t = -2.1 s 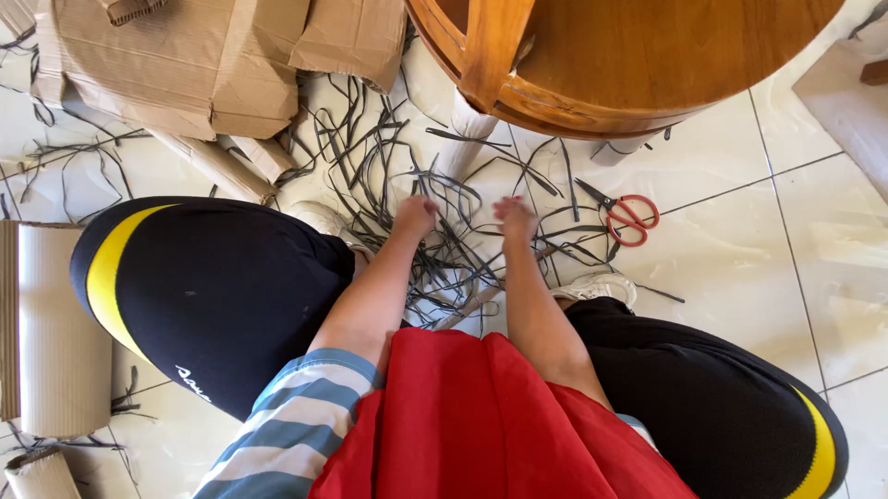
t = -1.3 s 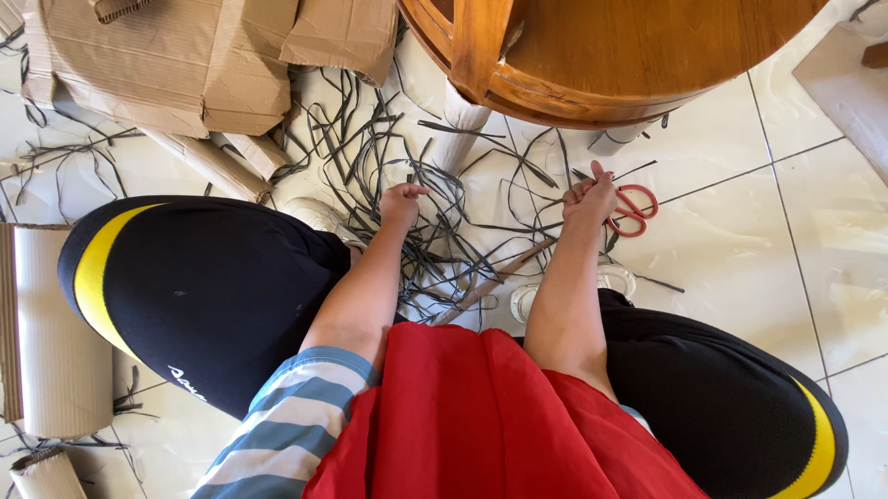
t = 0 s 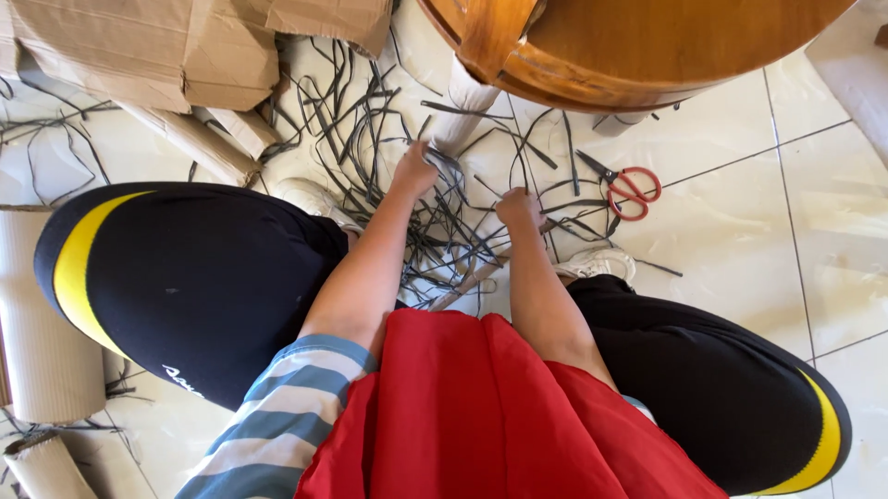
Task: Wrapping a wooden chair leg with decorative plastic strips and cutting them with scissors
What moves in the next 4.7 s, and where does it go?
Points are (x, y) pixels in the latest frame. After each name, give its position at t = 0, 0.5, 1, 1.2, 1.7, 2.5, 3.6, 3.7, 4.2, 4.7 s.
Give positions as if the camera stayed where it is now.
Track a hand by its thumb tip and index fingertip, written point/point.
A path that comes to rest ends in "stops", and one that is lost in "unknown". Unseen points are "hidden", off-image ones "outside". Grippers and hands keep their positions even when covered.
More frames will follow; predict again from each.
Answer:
dark plastic strip: hidden hidden hidden hidden hidden (501, 223) (451, 162) (447, 161) (448, 166) (473, 130)
left hand: (434, 171)/(427, 144) (427, 199)/(425, 189) (421, 195)/(430, 193) (423, 193)/(435, 187) (369, 139)/(384, 132) (454, 237)/(463, 245) (449, 154)/(445, 147) (442, 146)/(438, 143) (391, 129)/(390, 129) (452, 103)/(463, 87)
right hand: (506, 201)/(505, 198) (493, 203)/(490, 200) (458, 202)/(451, 189) (437, 201)/(432, 179) (514, 205)/(513, 213) (544, 221)/(548, 216) (457, 176)/(459, 160) (451, 186)/(448, 173) (494, 163)/(499, 168) (508, 128)/(507, 129)

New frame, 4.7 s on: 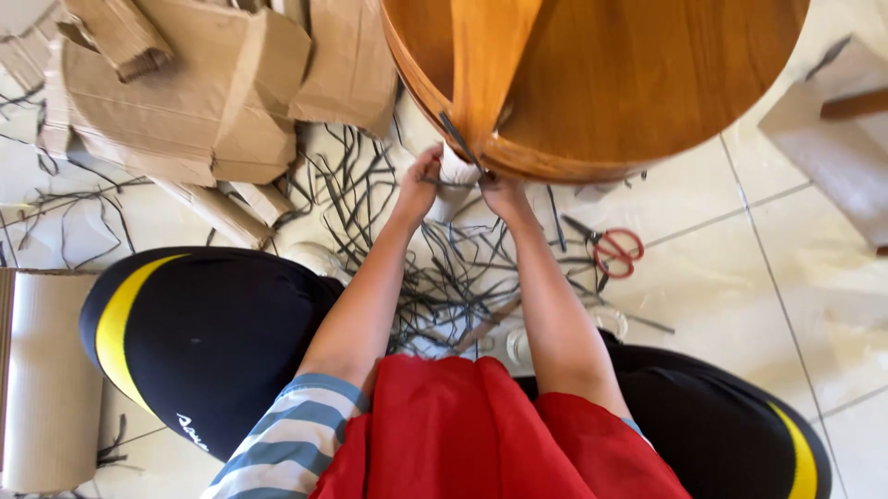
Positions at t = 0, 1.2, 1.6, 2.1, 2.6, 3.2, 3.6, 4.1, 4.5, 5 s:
dark plastic strip: (458, 184) (462, 202) (463, 202) (455, 197) (452, 199) (457, 188) (463, 181) (459, 184) (461, 182) (461, 191)
left hand: (437, 161)/(447, 148) (460, 199)/(455, 195) (459, 198)/(457, 196) (453, 206)/(454, 212) (448, 201)/(448, 210) (417, 174)/(429, 186) (421, 171)/(431, 184) (418, 181)/(428, 186) (422, 178)/(431, 188) (452, 191)/(449, 191)
right hand: (491, 181)/(491, 182) (446, 222)/(450, 217) (468, 201)/(473, 198) (459, 197)/(463, 196) (459, 195)/(456, 213) (492, 182)/(497, 197) (505, 164)/(503, 180) (496, 162)/(500, 166) (495, 156)/(503, 169) (465, 200)/(465, 196)

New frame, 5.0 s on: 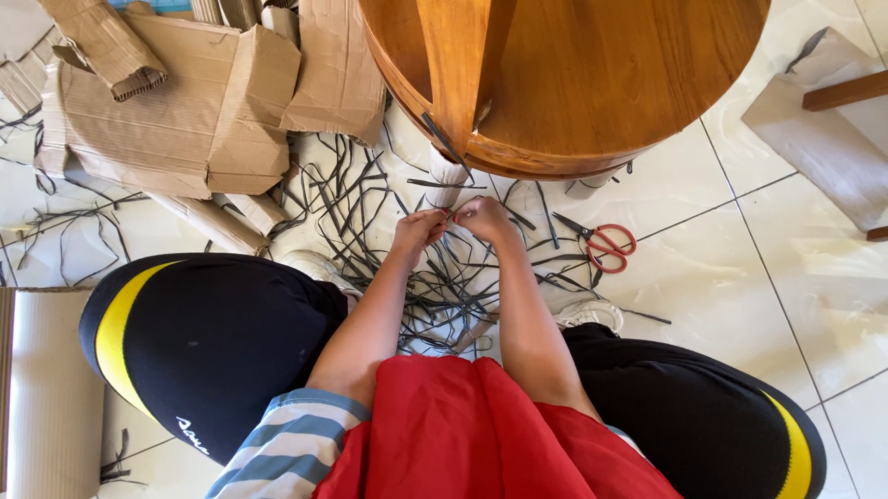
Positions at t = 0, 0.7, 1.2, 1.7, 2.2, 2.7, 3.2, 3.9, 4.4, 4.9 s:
right hand: (456, 222)/(457, 218) (441, 236)/(448, 238) (451, 230)/(451, 224) (451, 220)/(450, 214) (443, 216)/(449, 211) (445, 215)/(448, 209) (450, 216)/(446, 211) (446, 219)/(445, 211) (444, 216)/(441, 210) (442, 212)/(440, 208)

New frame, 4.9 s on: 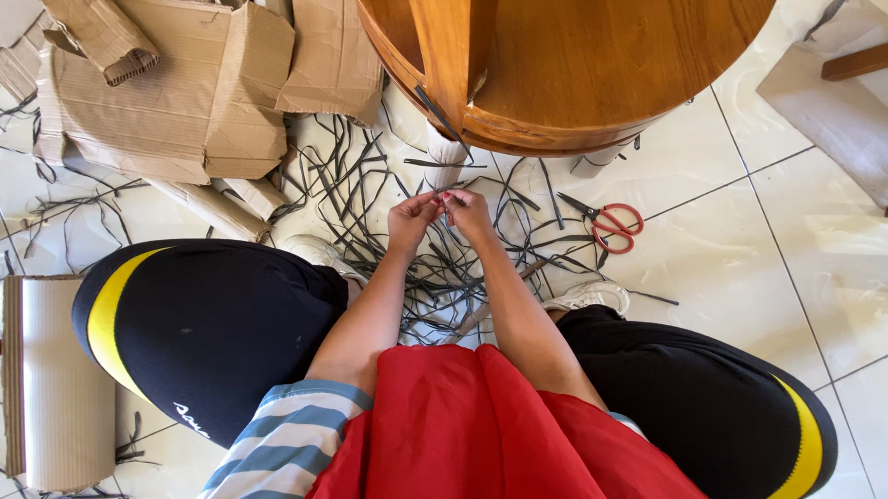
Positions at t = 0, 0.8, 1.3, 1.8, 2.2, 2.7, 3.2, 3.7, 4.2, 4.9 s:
dark plastic strip: hidden hidden hidden hidden hidden hidden hidden hidden (433, 267) (453, 240)
left hand: (434, 203)/(433, 194) (424, 193)/(428, 189) (439, 256)/(435, 245) (424, 247)/(435, 239) (425, 250)/(438, 241) (430, 265)/(446, 258) (429, 289)/(439, 274) (437, 293)/(433, 279) (430, 259)/(426, 252) (443, 247)/(456, 250)
right hand: (444, 197)/(442, 194) (471, 188)/(475, 193) (469, 260)/(465, 265) (447, 258)/(444, 240) (445, 274)/(453, 243) (462, 299)/(466, 305) (450, 247)/(448, 251) (438, 266)/(420, 239) (450, 287)/(438, 262) (452, 230)/(461, 234)

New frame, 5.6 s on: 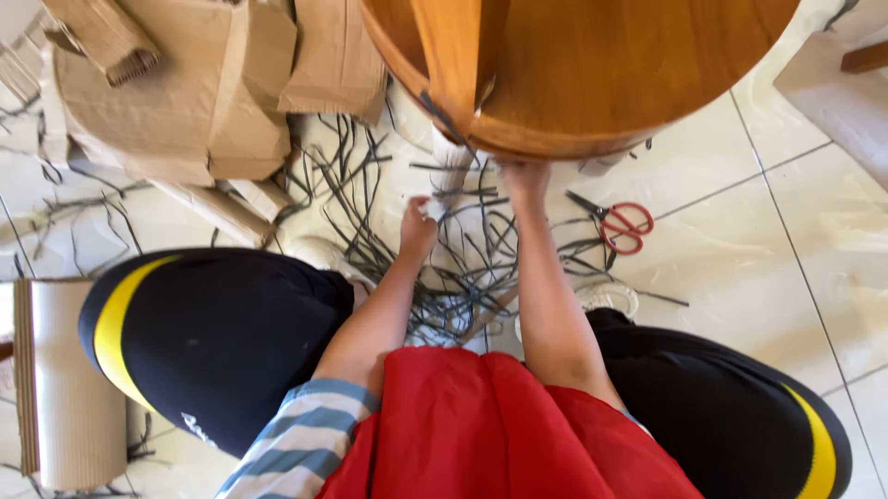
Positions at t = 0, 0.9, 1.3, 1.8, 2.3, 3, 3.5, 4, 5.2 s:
dark plastic strip: (465, 208) (446, 208) (447, 226) (444, 225) (451, 220) (452, 219) (449, 223) (454, 215) (451, 215)
left hand: (428, 224)/(428, 200) (427, 201)/(428, 203) (440, 234)/(439, 233) (450, 244)/(445, 240) (461, 192)/(439, 157) (448, 196)/(426, 148) (442, 226)/(446, 218) (451, 223)/(451, 228) (446, 206)/(443, 220)
right hand: (522, 160)/(519, 153) (468, 214)/(469, 211) (454, 216)/(455, 213) (443, 227)/(445, 223) (448, 227)/(454, 218) (449, 226)/(455, 220) (455, 231)/(460, 227) (459, 218)/(459, 210) (456, 218)/(452, 210)

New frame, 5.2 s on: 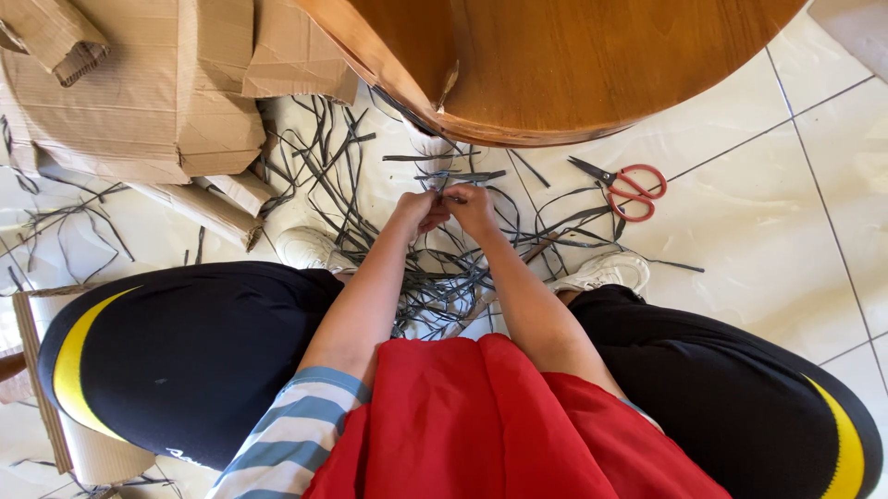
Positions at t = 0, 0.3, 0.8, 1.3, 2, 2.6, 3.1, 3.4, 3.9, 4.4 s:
left hand: (435, 189)/(435, 203) (435, 191)/(436, 198) (420, 197)/(424, 195) (398, 201)/(401, 198) (439, 197)/(435, 205) (437, 202)/(432, 194) (433, 196)/(428, 190) (434, 192)/(427, 191) (439, 194)/(432, 194) (440, 197)/(435, 195)
right hand: (446, 202)/(442, 194) (444, 203)/(445, 195) (454, 201)/(456, 204) (473, 175)/(468, 174) (466, 182)/(462, 176) (450, 201)/(450, 199) (427, 199)/(432, 201) (440, 201)/(445, 198) (436, 187)/(442, 191) (446, 185)/(442, 189)

